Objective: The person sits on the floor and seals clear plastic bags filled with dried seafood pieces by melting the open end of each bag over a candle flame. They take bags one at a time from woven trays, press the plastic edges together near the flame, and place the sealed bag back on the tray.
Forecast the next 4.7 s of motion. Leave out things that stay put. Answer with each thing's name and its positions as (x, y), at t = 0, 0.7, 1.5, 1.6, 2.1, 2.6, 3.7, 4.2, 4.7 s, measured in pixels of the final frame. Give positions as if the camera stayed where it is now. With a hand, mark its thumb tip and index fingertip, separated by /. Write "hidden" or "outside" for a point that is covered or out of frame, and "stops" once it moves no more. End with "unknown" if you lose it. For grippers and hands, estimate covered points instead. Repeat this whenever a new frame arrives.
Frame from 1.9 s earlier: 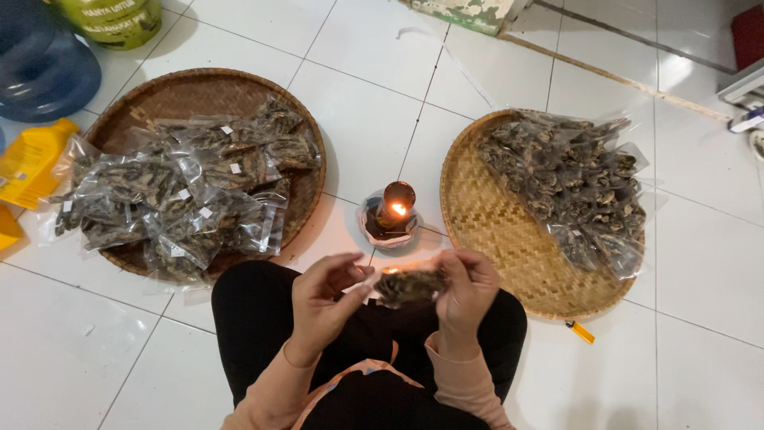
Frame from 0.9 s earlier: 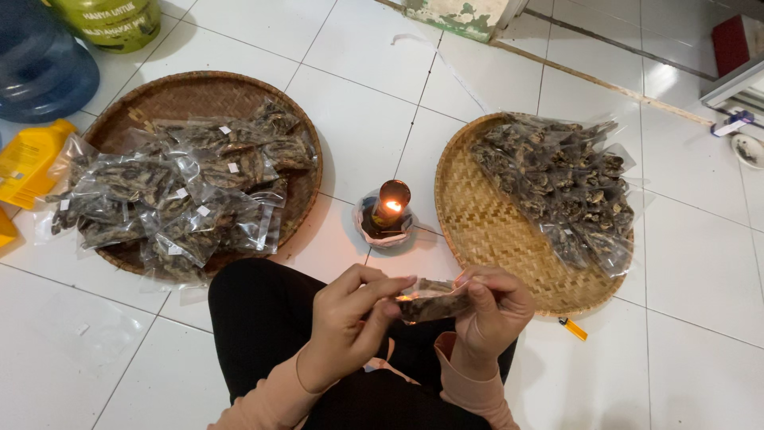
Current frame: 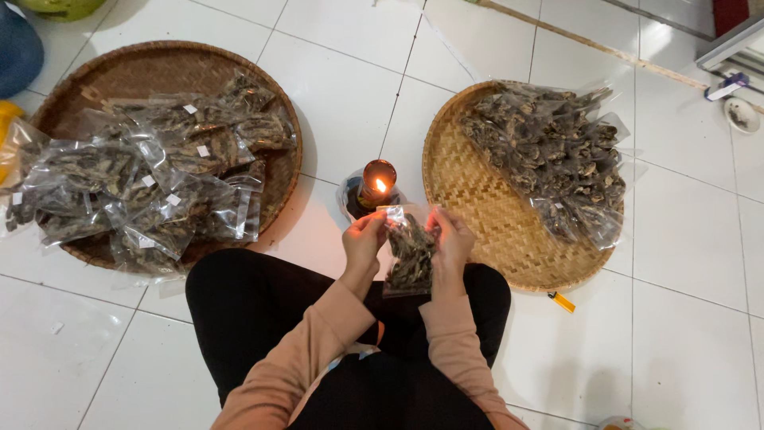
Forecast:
clear plastic bag of dried seafood: (408, 251) (414, 241) (411, 241) (411, 241) (406, 239) (400, 241) (386, 242) (377, 242) (371, 245)
left hand: (381, 212)/(385, 212) (389, 204)/(392, 202) (383, 205)/(388, 202) (383, 206)/(388, 203) (378, 205)/(383, 204) (372, 207)/(371, 205) (353, 208)/(355, 208) (342, 209)/(344, 210) (335, 212)/(338, 211)
right hand: (438, 206)/(436, 210) (444, 198)/(444, 201) (440, 197)/(440, 200) (439, 197)/(440, 199) (435, 196)/(434, 199) (425, 196)/(425, 199) (408, 193)/(405, 195) (398, 193)/(396, 195) (390, 196)/(389, 195)

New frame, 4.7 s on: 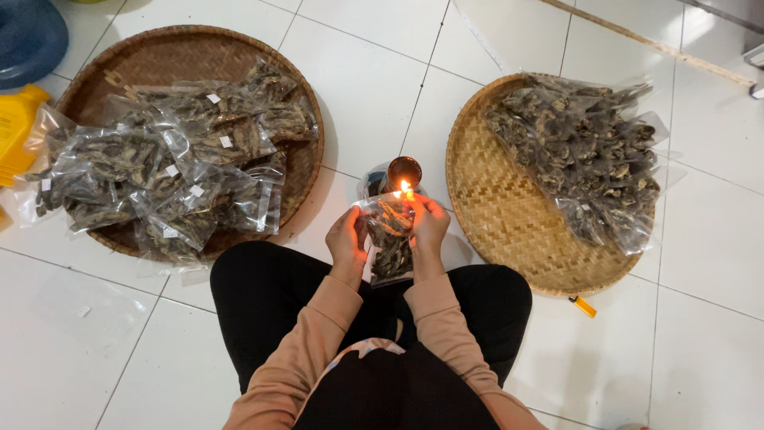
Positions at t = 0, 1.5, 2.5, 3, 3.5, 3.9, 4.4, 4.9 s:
clear plastic bag of dried seafood: (389, 239) (416, 270) (369, 285) (256, 96) stops
clear plastic bag of dried seafood: (589, 222) (589, 222) (589, 222) (589, 222) (591, 230) (548, 280) (482, 271) (442, 265)
left hand: (355, 205)/(357, 204) (387, 267)/(393, 240) (353, 271)/(358, 259) unknown
right hand: (412, 191)/(411, 190) (454, 252)/(457, 252) (414, 282)/(424, 264) (584, 239)/(593, 246) (603, 248)/(604, 246) (611, 274)/(611, 275) (534, 271)/(543, 263) (455, 298)/(451, 268)

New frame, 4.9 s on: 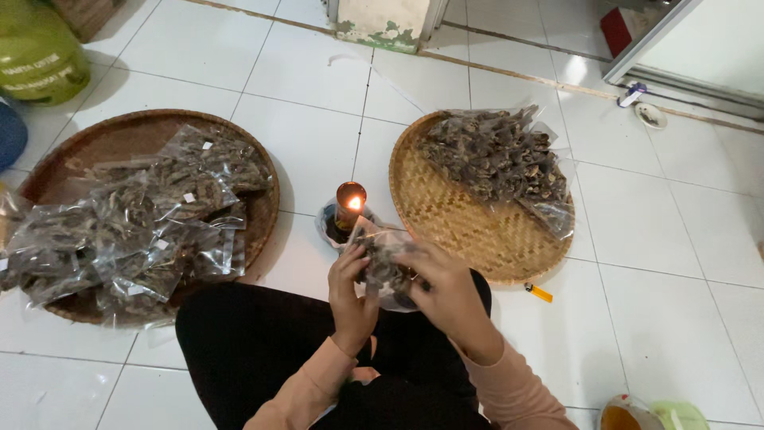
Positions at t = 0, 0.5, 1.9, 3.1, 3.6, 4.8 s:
clear plastic bag of dried seafood: (388, 263) (329, 307) (341, 285) (338, 277) (334, 272) (347, 278)
left hand: (370, 278)/(362, 259) (300, 287)/(324, 275) (330, 274)/(352, 269) (317, 266)/(343, 258) (309, 268)/(336, 255) (325, 270)/(354, 259)
right hand: (404, 288)/(394, 260) (368, 320)/(343, 305) (389, 292)/(379, 286) (383, 286)/(370, 273) (383, 277)/(365, 259) (382, 285)/(379, 272)

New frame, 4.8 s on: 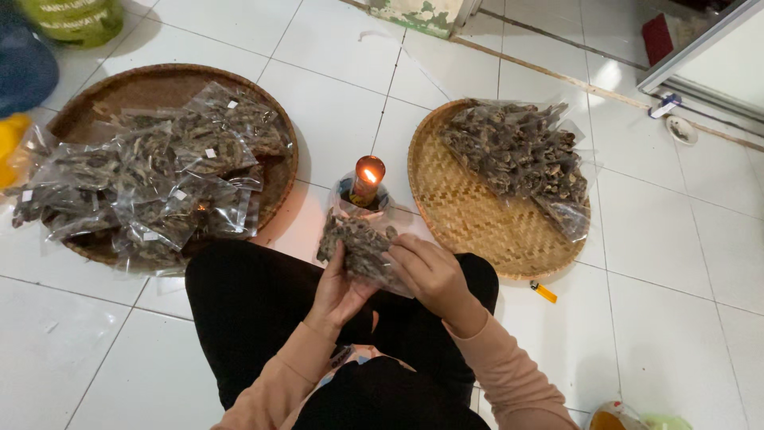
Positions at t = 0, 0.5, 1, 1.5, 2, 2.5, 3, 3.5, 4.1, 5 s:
clear plastic bag of dried seafood: (361, 248) (353, 252) (366, 263) (340, 260) (386, 253) (387, 235) (405, 247) (389, 251) (387, 252) (394, 269)
left hand: (337, 241)/(366, 235) (341, 249)/(364, 243) (354, 259)/(378, 257) (337, 257)/(357, 252) (363, 247)/(387, 245) (352, 252)/(332, 233) (378, 229)/(374, 222) (370, 222)/(377, 212) (364, 237)/(379, 219) (378, 251)/(387, 243)
right hand: (393, 259)/(393, 246) (385, 261)/(372, 234) (401, 278)/(385, 260) (465, 293)/(499, 284) (474, 315)/(471, 304) (430, 222)/(419, 223) (437, 226)/(427, 219) (433, 228)/(426, 224) (427, 235)/(425, 220) (413, 251)/(406, 237)

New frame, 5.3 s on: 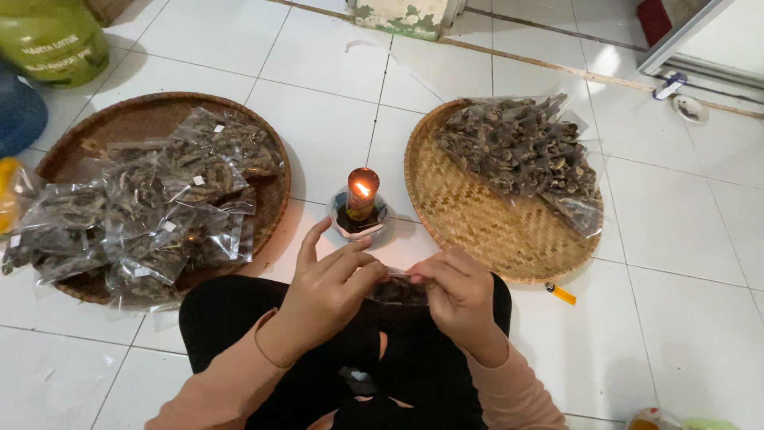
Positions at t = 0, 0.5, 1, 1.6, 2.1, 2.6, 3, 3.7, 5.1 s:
clear plastic bag of dried seafood: (398, 290) (396, 303) (408, 295) (400, 289) (390, 290) (397, 295) (393, 286) (401, 296) (379, 279)
left hand: (376, 276)/(377, 272) (356, 254)/(356, 244) (370, 256)/(363, 233) (373, 269)/(354, 245) (362, 273)/(381, 266) (378, 285)/(395, 260) (358, 279)/(379, 261) (389, 273)/(393, 264) (364, 243)/(362, 242)
right hand: (425, 273)/(415, 272) (424, 265)/(425, 256) (444, 261)/(447, 254) (442, 260)/(440, 260) (419, 277)/(420, 271) (438, 281)/(438, 270) (441, 271)/(429, 255) (433, 270)/(426, 270) (385, 237)/(378, 242)

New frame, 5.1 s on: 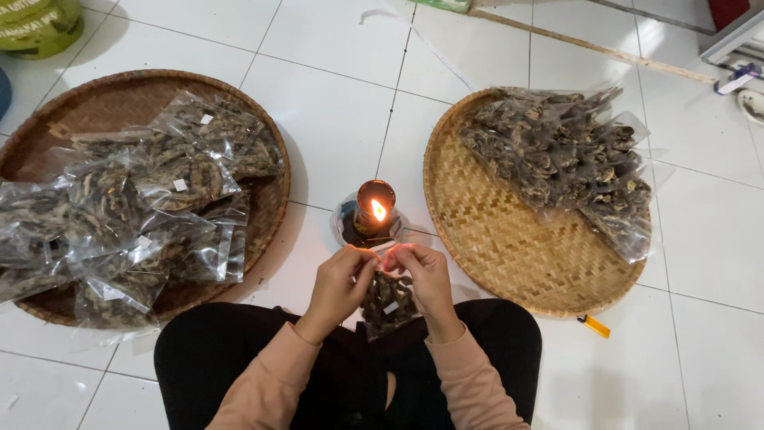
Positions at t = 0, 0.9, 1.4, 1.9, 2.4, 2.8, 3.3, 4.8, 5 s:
clear plastic bag of dried seafood: (389, 301) (371, 288) (368, 284) (370, 283) (371, 281) (372, 281) (377, 279) (385, 272) (385, 272)
left hand: (374, 261)/(371, 260) (337, 256)/(339, 254) (323, 255)/(328, 256) (321, 258)/(325, 261) (324, 255)/(329, 257) (326, 254)/(332, 257) (330, 252)/(336, 255) (342, 243)/(348, 245) (343, 243)/(348, 245)
right hand: (398, 250)/(389, 255) (376, 235)/(370, 235) (377, 230)/(371, 232) (378, 230)/(372, 232) (381, 228)/(375, 231) (383, 227)/(377, 231) (388, 224)/(382, 231) (402, 219)/(395, 222) (402, 219)/(395, 223)

